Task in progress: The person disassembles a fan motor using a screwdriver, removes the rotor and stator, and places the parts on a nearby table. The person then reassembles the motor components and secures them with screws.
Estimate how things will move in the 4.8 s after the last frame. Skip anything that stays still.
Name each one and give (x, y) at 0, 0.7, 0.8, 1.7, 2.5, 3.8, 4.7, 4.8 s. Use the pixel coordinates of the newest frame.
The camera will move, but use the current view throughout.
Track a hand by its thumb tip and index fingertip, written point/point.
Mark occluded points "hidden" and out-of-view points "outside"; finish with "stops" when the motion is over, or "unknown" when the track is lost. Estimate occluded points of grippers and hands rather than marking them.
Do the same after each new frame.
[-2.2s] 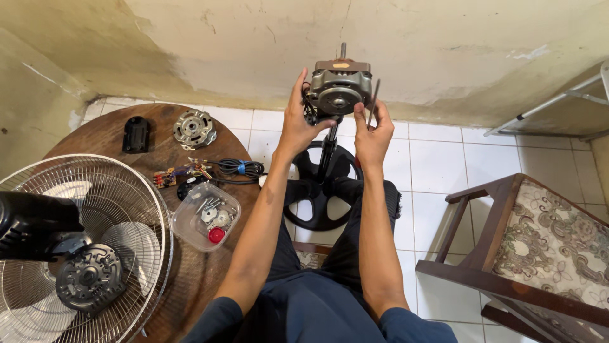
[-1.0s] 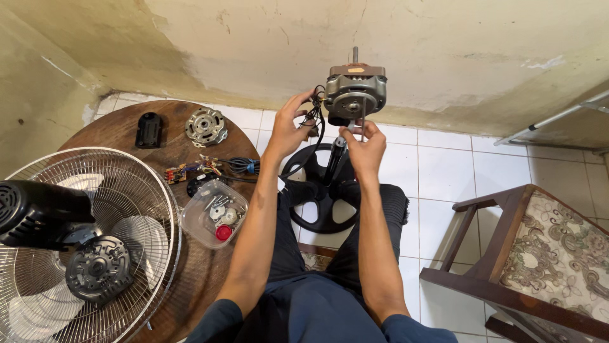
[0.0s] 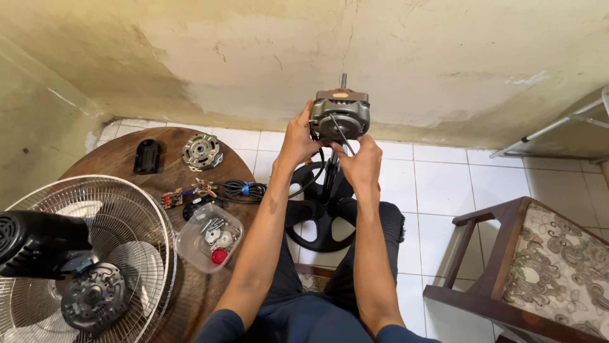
red-handled screwdriver: (350, 150) (358, 146) (359, 144) (370, 140) (339, 152) (354, 155) (360, 169) (346, 170)
left hand: (330, 143)/(318, 97) (328, 142)/(317, 99) (329, 149)/(318, 97) (332, 131)/(322, 90) (331, 134)/(316, 94) (333, 136)/(318, 97) (332, 144)/(328, 136) (334, 156)/(337, 147)
right hand: (334, 144)/(351, 134) (339, 141)/(346, 128) (340, 141)/(345, 128) (345, 143)/(352, 130) (319, 139)/(352, 136) (333, 155)/(343, 139) (354, 159)/(349, 155) (349, 164)/(336, 163)

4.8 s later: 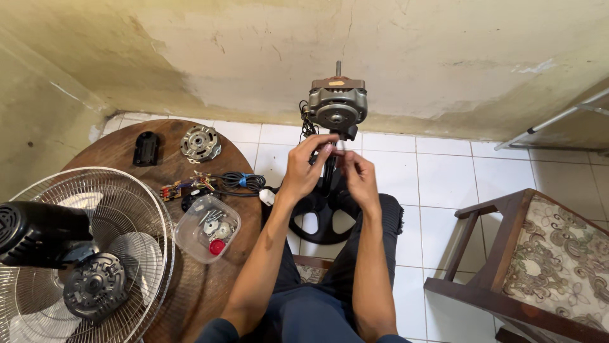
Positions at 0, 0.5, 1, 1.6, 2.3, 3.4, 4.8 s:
red-handled screwdriver: (344, 160) (334, 177) (331, 176) (332, 171) (328, 169) (327, 163) (327, 160)
right hand: (347, 154)/(334, 153) (335, 169)/(332, 165) (334, 165)/(332, 159) (333, 158)/(333, 154) (325, 165)/(330, 161) (323, 166)/(326, 161) (320, 164)/(326, 163)

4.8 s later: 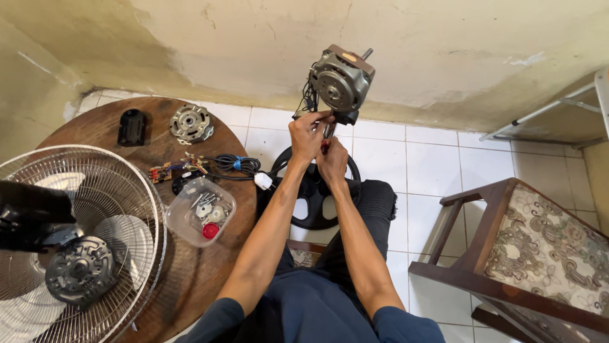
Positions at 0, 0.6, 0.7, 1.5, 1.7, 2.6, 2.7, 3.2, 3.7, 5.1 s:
left hand: (329, 118)/(328, 110) (331, 115)/(330, 109) (331, 114)/(330, 109) (335, 111)/(332, 104) (334, 110)/(332, 103) (339, 113)/(336, 106) (344, 119)/(338, 106) (348, 116)/(340, 98) (344, 111)/(334, 105) (334, 110)/(334, 105)

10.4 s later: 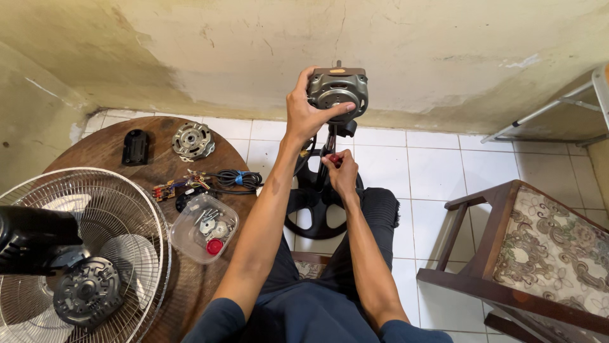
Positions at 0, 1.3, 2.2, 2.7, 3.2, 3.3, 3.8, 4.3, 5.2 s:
red-handled screwdriver: (334, 155) (333, 152) (329, 164) (330, 171) (328, 170) (327, 173) (319, 175) (316, 174) (307, 169)
right hand: (323, 156)/(334, 158) (330, 148)/(325, 146) (331, 140)/(334, 135) (341, 129)/(333, 129) (337, 128)/(333, 124) (338, 129)/(332, 124) stops

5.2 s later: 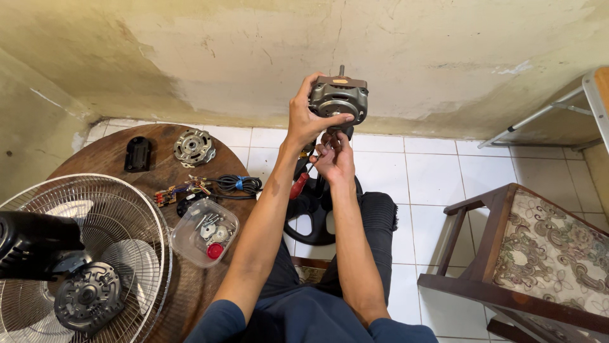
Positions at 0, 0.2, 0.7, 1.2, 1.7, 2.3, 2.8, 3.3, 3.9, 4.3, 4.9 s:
metal fan motor: (340, 101) (340, 101) (339, 101) (337, 103) (327, 105) (322, 109) (300, 113) (249, 128) (188, 146) (189, 151) (269, 161)
red-handled screwdriver: (305, 173) (307, 175) (312, 177) (343, 176) (347, 172) (344, 173) (341, 174) (309, 187) (270, 202) (283, 199) (312, 194)
left hand: (352, 116)/(329, 77) (351, 116)/(329, 78) (352, 117)/(328, 77) (350, 117)/(326, 78) (340, 116)/(311, 87) (334, 118)/(303, 92) (302, 123)/(275, 97) (242, 133)/(222, 122) (181, 150)/(163, 141) (184, 154)/(165, 143) (252, 160)/(266, 127)
right hand: (339, 132)/(332, 133) (339, 131)/(332, 133) (341, 133)/(333, 131) (360, 131)/(353, 131) (361, 126)/(356, 123) (359, 127)/(354, 123) (355, 130)/(350, 125) (289, 152)/(284, 152) (221, 215)/(218, 214) (242, 174)/(243, 190) (294, 154)/(294, 138)

